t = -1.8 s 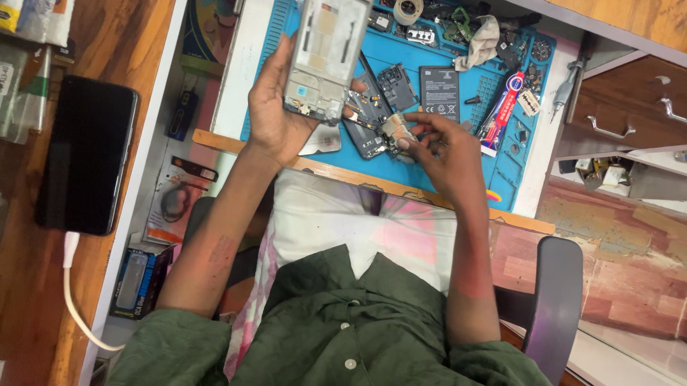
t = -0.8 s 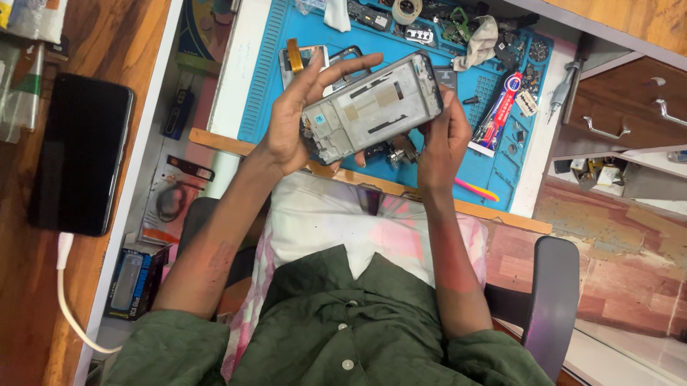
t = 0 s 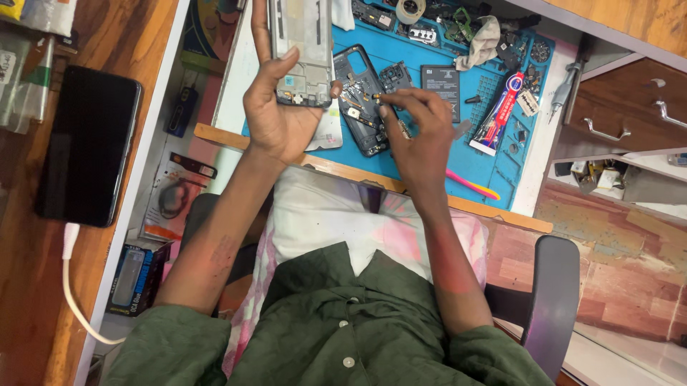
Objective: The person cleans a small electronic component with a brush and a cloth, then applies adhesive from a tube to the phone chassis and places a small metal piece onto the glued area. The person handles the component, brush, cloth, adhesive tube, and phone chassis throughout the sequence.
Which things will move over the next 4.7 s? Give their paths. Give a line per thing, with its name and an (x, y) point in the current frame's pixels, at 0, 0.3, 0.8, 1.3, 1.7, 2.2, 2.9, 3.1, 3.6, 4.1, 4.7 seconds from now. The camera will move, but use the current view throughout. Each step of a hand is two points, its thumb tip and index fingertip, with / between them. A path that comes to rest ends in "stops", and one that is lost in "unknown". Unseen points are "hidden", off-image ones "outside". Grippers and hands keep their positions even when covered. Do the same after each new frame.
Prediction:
gray phone chassis: (303, 43) (302, 43) (319, 47) (373, 76) (359, 62) (358, 70) (365, 80) (367, 80) (378, 77) (382, 79) (380, 70)
red and blue adhesive tube: (497, 113) (497, 113) (497, 113) (497, 113) (516, 99) (528, 90) (422, 75) (410, 84) (425, 77) (445, 95) (450, 122)
small thin metal piece: (377, 96) (377, 97) (377, 97) (376, 97) (364, 75) (367, 76) (374, 89) (376, 92) (381, 100) (356, 86) (355, 85)
left hand: (288, 58)/outside (312, 91)/(304, 22) (338, 72)/(329, 34) (371, 98)/(382, 94) (356, 82)/(365, 84) (356, 80)/(363, 81) (338, 75)/(351, 74) (345, 81)/(356, 81) (373, 100)/(383, 96) (355, 93)/(356, 97) (357, 95)/(359, 98)
right hand: (382, 112)/(386, 99) (370, 96)/(371, 88) (375, 93)/(376, 90) (389, 108)/(362, 109) (462, 86)/(476, 79) (504, 96)/(536, 79) (379, 117)/(386, 95) (353, 122)/(377, 103) (385, 114)/(390, 109) (473, 113)/(486, 85) (480, 137)/(487, 104)

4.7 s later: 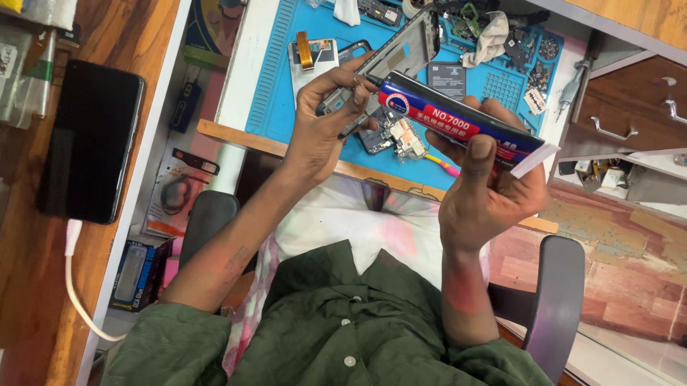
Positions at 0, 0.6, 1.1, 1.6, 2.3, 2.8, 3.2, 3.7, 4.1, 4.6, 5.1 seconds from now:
gray phone chassis: (386, 68) (388, 68) (386, 66) (382, 63) (382, 64) (374, 61) (381, 60) (382, 61) (373, 58) stops
red and blue adhesive tube: (459, 121) (454, 122) (454, 122) (456, 123) (458, 123) (459, 123) (449, 122) (443, 124) stops
small thin metal piece: (361, 83) (360, 84) (359, 85) (359, 83) (361, 86) (344, 74) (344, 78) (341, 77) (337, 75) stops
left hand: (362, 92)/(365, 95) (365, 95)/(365, 96) (365, 94)/(365, 95) (364, 94)/(365, 94) (366, 98)/(368, 94) (351, 85)/(357, 84) (348, 89)/(355, 88) (343, 88)/(353, 86) (340, 86)/(346, 85) stops

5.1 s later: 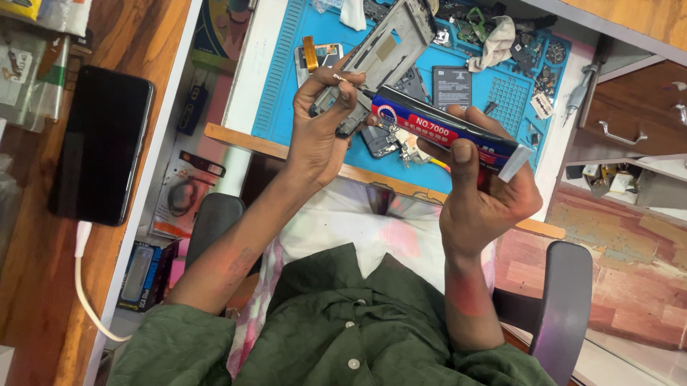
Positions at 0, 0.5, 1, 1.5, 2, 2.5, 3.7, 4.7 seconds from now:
gray phone chassis: (375, 63) (352, 62) (353, 61) (355, 60) (353, 60) (352, 62) (415, 95) (403, 77)
red and blue adhesive tube: (445, 127) (459, 130) (452, 126) (448, 123) (448, 125) (514, 97) (523, 91) (523, 91)
small thin metal piece: (340, 78) (336, 66) (355, 74) (355, 74) (353, 74) (339, 68) (408, 133) hidden
left hand: (347, 89)/(349, 90) (345, 79)/(346, 75) (356, 82)/(362, 78) (355, 84)/(361, 80) (352, 85)/(359, 82) (345, 80)/(347, 81) (397, 138)/(401, 129) (341, 96)/(381, 57)
right hand: (468, 142)/(478, 112) (478, 143)/(490, 114) (471, 140)/(485, 112) (465, 138)/(478, 110) (465, 140)/(479, 111) (548, 109)/(540, 81) (426, 139)/(414, 141) (458, 136)/(450, 140)

